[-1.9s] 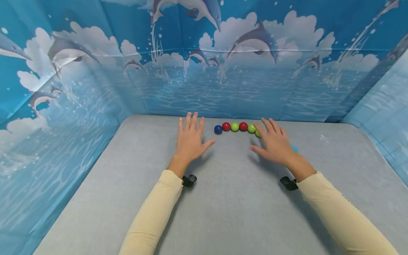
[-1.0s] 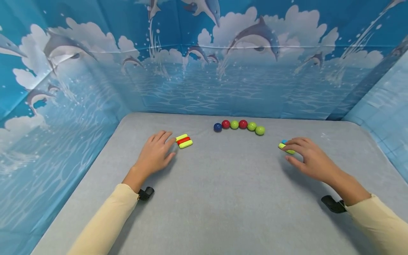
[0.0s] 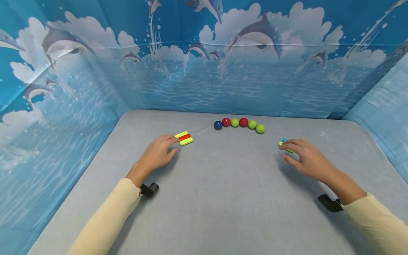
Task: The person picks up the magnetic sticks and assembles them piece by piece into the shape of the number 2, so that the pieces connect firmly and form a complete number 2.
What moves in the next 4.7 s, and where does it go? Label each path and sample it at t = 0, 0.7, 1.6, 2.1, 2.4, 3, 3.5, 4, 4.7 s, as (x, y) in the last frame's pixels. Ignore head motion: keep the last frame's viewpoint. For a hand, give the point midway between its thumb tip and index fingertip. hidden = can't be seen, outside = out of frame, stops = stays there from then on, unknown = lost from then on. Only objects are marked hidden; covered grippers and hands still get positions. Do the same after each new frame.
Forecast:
yellow magnetic stick: (186, 142) (186, 142) (187, 142) (196, 144) (210, 146) (233, 149) stops
left hand: (186, 146) (193, 142) (193, 145) (204, 146) (218, 146) (240, 149) stops
right hand: (287, 155) (268, 152) (262, 150) (263, 149) (265, 149) (275, 148) (278, 145) (277, 139) (268, 130)

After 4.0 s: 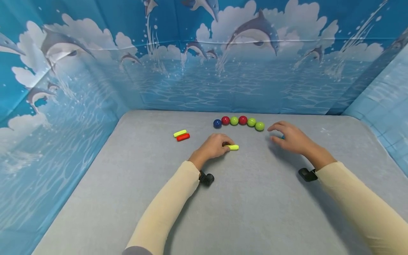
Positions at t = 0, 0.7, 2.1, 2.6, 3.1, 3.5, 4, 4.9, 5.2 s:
green magnetic ball: (260, 125) (259, 126) (250, 143) (248, 145) stops
right hand: (276, 135) (267, 126) (254, 143) (253, 145) stops

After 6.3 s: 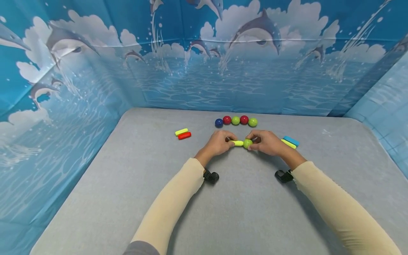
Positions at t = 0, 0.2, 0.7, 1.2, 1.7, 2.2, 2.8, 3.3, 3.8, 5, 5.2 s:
dark blue magnetic ball: (219, 123) (219, 123) (219, 123) (218, 123) (217, 126) (216, 127) (212, 130) (209, 139) (214, 141) (221, 142) (223, 142)
left hand: (243, 142) (241, 141) (223, 123) (226, 121) (225, 124) (225, 125) (222, 130) (218, 140) (222, 140) (231, 142) (233, 142)

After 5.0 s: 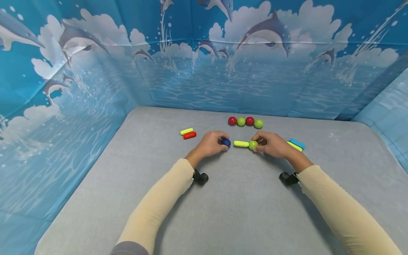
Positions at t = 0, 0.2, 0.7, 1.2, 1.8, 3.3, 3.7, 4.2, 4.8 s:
left hand: (235, 143) (237, 143) (238, 143) (238, 143) (238, 143) (238, 144) (242, 140) (256, 143) (258, 145)
right hand: (259, 146) (259, 146) (258, 146) (259, 146) (259, 147) (291, 143) (307, 148) (305, 151) (302, 152)

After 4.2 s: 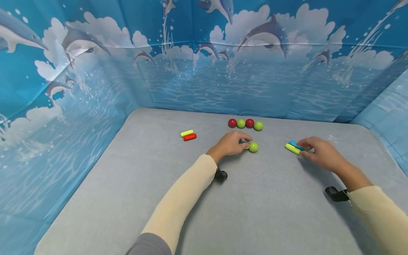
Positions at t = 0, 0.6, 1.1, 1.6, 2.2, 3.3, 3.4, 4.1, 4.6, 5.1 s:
yellow magnetic stick: (293, 149) (294, 149) (292, 151) (282, 154) (261, 159) (255, 155) stops
right hand: (305, 150) (302, 151) (297, 152) (286, 152) (267, 155) (263, 153) (262, 154) (268, 151) (283, 130) (273, 127)

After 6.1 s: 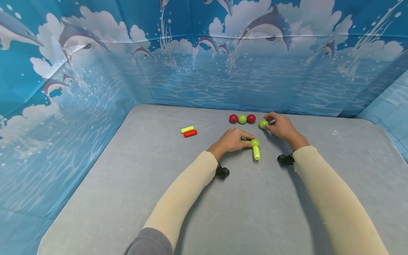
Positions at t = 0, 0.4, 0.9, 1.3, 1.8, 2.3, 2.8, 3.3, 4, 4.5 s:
green magnetic ball: (263, 124) (265, 126) (272, 139) (283, 161) (276, 167) (270, 167) (264, 164) (261, 162) stops
right hand: (271, 123) (271, 124) (278, 139) (289, 161) (283, 168) (276, 168) (270, 165) (267, 162) stops

